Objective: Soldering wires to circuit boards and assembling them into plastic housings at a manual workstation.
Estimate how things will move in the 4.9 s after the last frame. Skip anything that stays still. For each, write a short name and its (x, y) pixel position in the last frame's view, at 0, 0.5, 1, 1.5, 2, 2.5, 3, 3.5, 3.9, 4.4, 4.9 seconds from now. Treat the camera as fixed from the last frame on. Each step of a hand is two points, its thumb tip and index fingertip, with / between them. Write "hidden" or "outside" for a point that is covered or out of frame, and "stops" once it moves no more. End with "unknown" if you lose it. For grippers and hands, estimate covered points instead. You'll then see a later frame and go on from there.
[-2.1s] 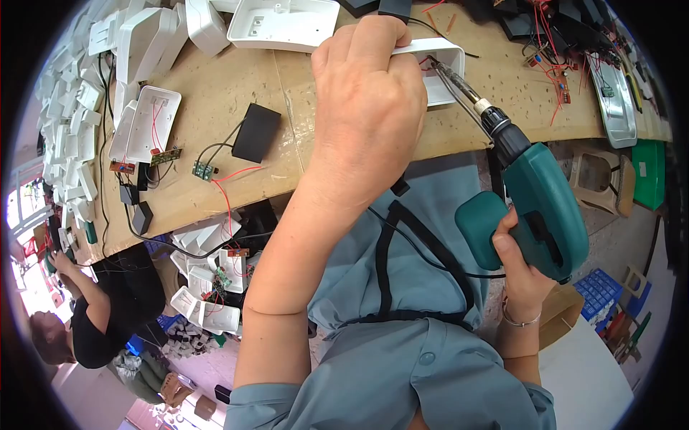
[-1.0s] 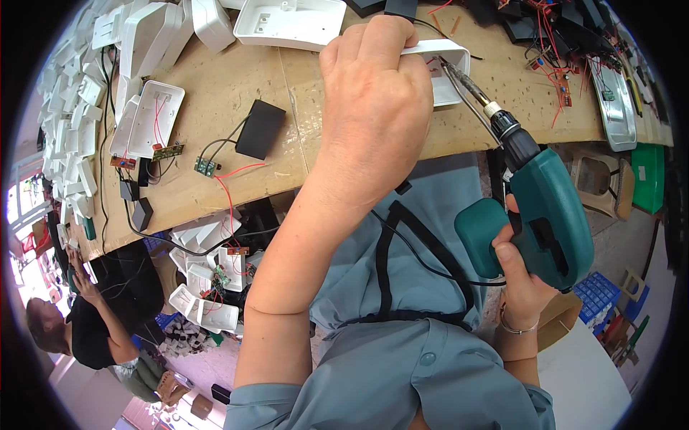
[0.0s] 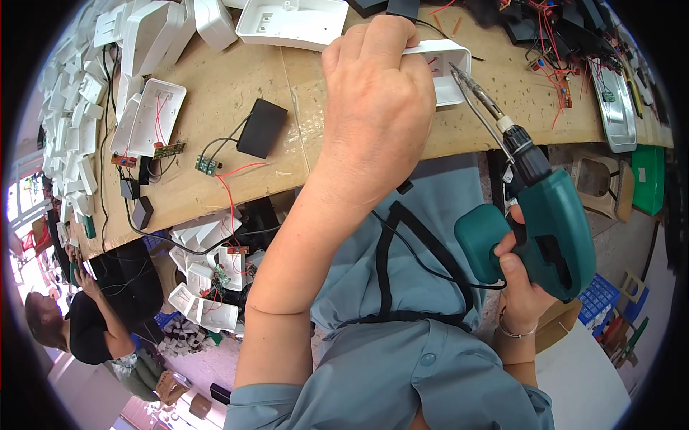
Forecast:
teal soldering gun: (549, 224) (572, 226) (582, 228) (583, 229) (591, 231) (591, 233) (591, 228) (583, 226) (586, 217) (514, 118) (488, 115)
white plastic housing: (436, 73) (450, 71) (129, 111) (126, 105) (114, 106) stops
white plastic housing: (292, 21) (292, 21) (292, 21) (292, 21) (292, 19) (413, 99) (388, 115) stops
black box with wired circuit board: (405, 186) (334, 217) (225, 266) (140, 168) stops
black box with wired circuit board: (261, 129) (261, 129) (261, 129) (261, 129) (261, 129) (261, 129) (261, 129) (261, 129) (264, 126) (245, 133) (227, 139)
left hand: (411, 73)/(408, 72) (417, 77)/(418, 67) (121, 150)/(110, 141) (105, 122)/(112, 119) (271, 30)/(239, 32) (412, 70)/(420, 35) (408, 92)/(402, 58) (232, 181)/(229, 166) (208, 140)/(203, 121) (228, 94)/(200, 70) (356, 140)/(359, 121)
right hand: (501, 255)/(530, 206) (532, 256)/(563, 209) (548, 253)/(577, 211) (546, 256)/(579, 211) (549, 256)/(588, 204) (551, 256)/(588, 207) (550, 254)/(582, 204) (543, 254)/(574, 200) (546, 248)/(573, 188) (512, 146)/(496, 87) (485, 136)/(468, 80)

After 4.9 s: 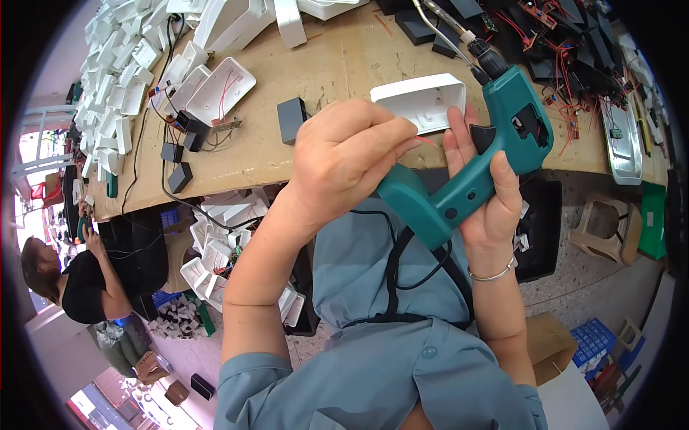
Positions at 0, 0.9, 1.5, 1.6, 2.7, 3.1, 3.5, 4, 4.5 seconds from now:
teal soldering gun: (506, 134) (529, 146) (551, 251) (548, 248) (523, 213) stops
black box with wired circuit board: (292, 119) (294, 121) (312, 127) stops
left hand: (402, 139)/(409, 122) (404, 142)/(407, 134) (412, 109)/(407, 113) (411, 108)/(407, 112) (412, 107)/(412, 103) (414, 107)/(412, 102) (414, 108)/(413, 103) (416, 111)/(411, 109) (415, 111)/(411, 110)
right hand: (501, 148)/(492, 107) (523, 164)/(511, 117) (513, 286)/(544, 236) (508, 284)/(538, 235) (486, 253)/(506, 214) (488, 255)/(508, 221) (489, 253)/(512, 210) (489, 255)/(518, 207) (492, 255)/(519, 206)

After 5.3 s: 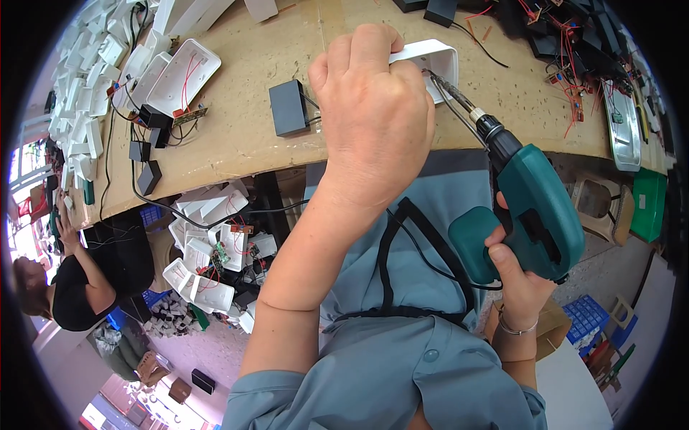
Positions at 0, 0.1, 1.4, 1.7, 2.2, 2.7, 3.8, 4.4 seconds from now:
teal soldering gun: (532, 201) (533, 203) (563, 231) (567, 220) (569, 215) (560, 224) (538, 193) (538, 193)
white plastic housing: (423, 69) (422, 69) (404, 78) (404, 78) (404, 78) (415, 71) (420, 73) (422, 73)
right hand: (492, 247)/(524, 195) (493, 250)/(525, 197) (519, 266)/(554, 208) (525, 258)/(561, 199) (528, 254)/(564, 196) (515, 264)/(549, 203) (497, 236)/(522, 185) (498, 237)/(521, 195)

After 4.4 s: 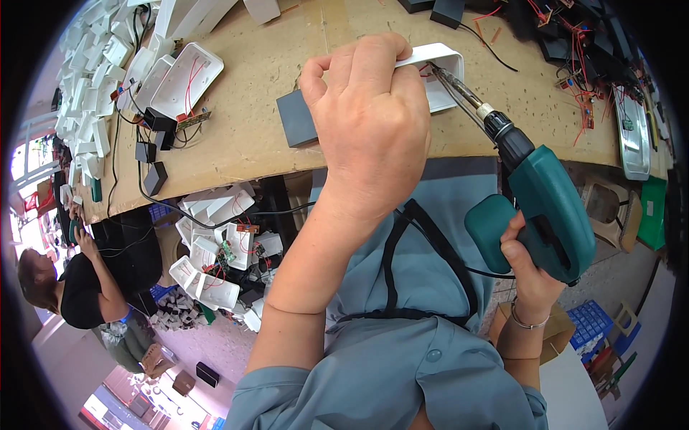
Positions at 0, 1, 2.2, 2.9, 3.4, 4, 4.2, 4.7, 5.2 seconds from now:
teal soldering gun: (545, 203) (544, 205) (564, 229) (573, 219) (575, 218) (578, 217) (589, 218) (609, 239) (623, 259)
white plastic housing: (427, 77) (428, 77) (421, 71) (83, 99) (110, 98) stops
white plastic housing: (175, 15) (175, 15) (175, 15) (175, 15) (175, 15) (137, 9) (389, 32) (431, 74) (428, 69)
black box with wired circuit board: (296, 117) (297, 117) (295, 115) (156, 150) (159, 132) stops
left hand: (407, 84)/(405, 78) (406, 84)/(404, 80) (415, 91)/(408, 71) (101, 102)/(75, 95) (125, 55)/(93, 58) (135, 12)/(123, 13) (346, 31)/outside (420, 61)/(409, 26) (565, 90)/(573, 88)
right hand: (502, 247)/(527, 205) (499, 247)/(527, 198) (516, 269)/(551, 211) (537, 260)/(571, 208) unknown

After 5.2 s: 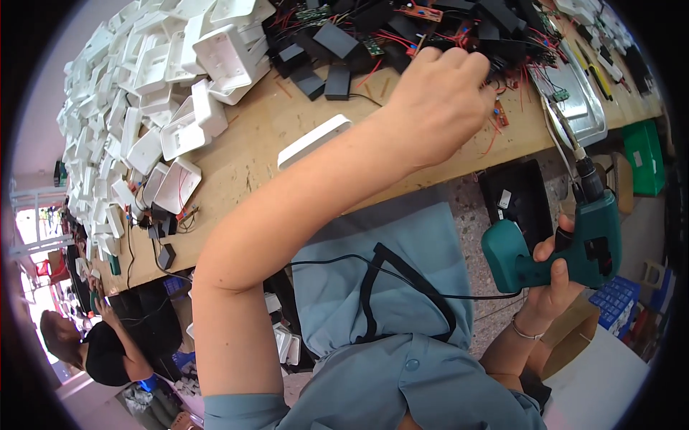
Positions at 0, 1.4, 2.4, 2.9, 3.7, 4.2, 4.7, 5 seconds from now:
teal soldering gun: (588, 231) (555, 193) (419, 171) (462, 159) (514, 125) stops
black box with wired circuit board: hidden (240, 93) (251, 184) (249, 189) (253, 189) (255, 188) (257, 191) (246, 196)
left hand: (457, 105)/(467, 98) (179, 16)/(193, 18) (350, 210)/(362, 188) (331, 207)/(329, 200) (347, 206)/(347, 199) (350, 212)/(348, 205) (343, 206)/(336, 198) (332, 168)/(323, 165)
right hand: (561, 260)/(587, 217) (529, 230)/(547, 179) (416, 228)/(395, 161) (470, 211)/(440, 152) (480, 201)/(520, 160) (385, 210)/(382, 195) (417, 205)/(414, 199) (500, 204)/(521, 178)

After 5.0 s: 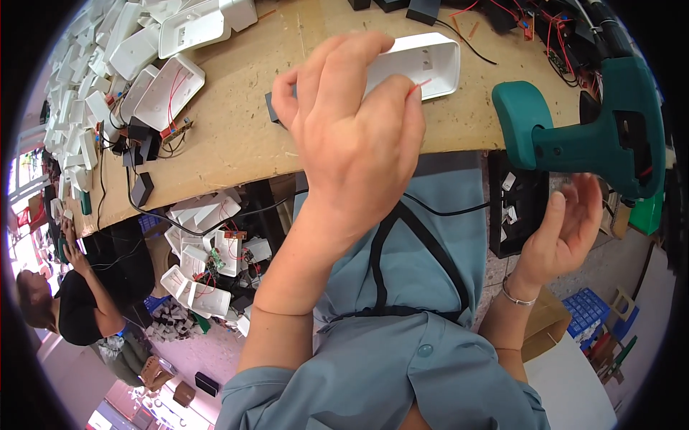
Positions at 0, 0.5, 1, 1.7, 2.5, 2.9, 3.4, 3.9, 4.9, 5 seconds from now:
teal soldering gun: (619, 131) (616, 129) (575, 243) (542, 197) (544, 191) (545, 191) (547, 195) (550, 204) (584, 225) (589, 228)
white plastic housing: (411, 68) (421, 67) (422, 65) (425, 63) (425, 63) (425, 62) (425, 62) (424, 64) (401, 66) (401, 66)
black box with wired circuit board: (273, 107) (285, 98) (284, 96) (282, 97) (284, 96) (284, 95) (284, 97) (284, 97) stops
left hand: (409, 94)/(400, 87) (417, 77)/(409, 69) (419, 80)/(413, 66) (418, 72)/(414, 60) (422, 65)/(415, 54) (425, 57)/(418, 44) (426, 53)/(420, 39) (427, 47)/(421, 33) (410, 131)/(423, 106) (412, 129)/(425, 106)
right hand: (563, 193)/(587, 176) (573, 122)/(598, 93) (532, 286)/(557, 222) (499, 242)/(524, 191) (503, 236)/(530, 191) (499, 241)/(534, 185) (501, 244)/(540, 186) (503, 252)/(540, 193) (537, 263)/(571, 204) (538, 263)/(573, 204)

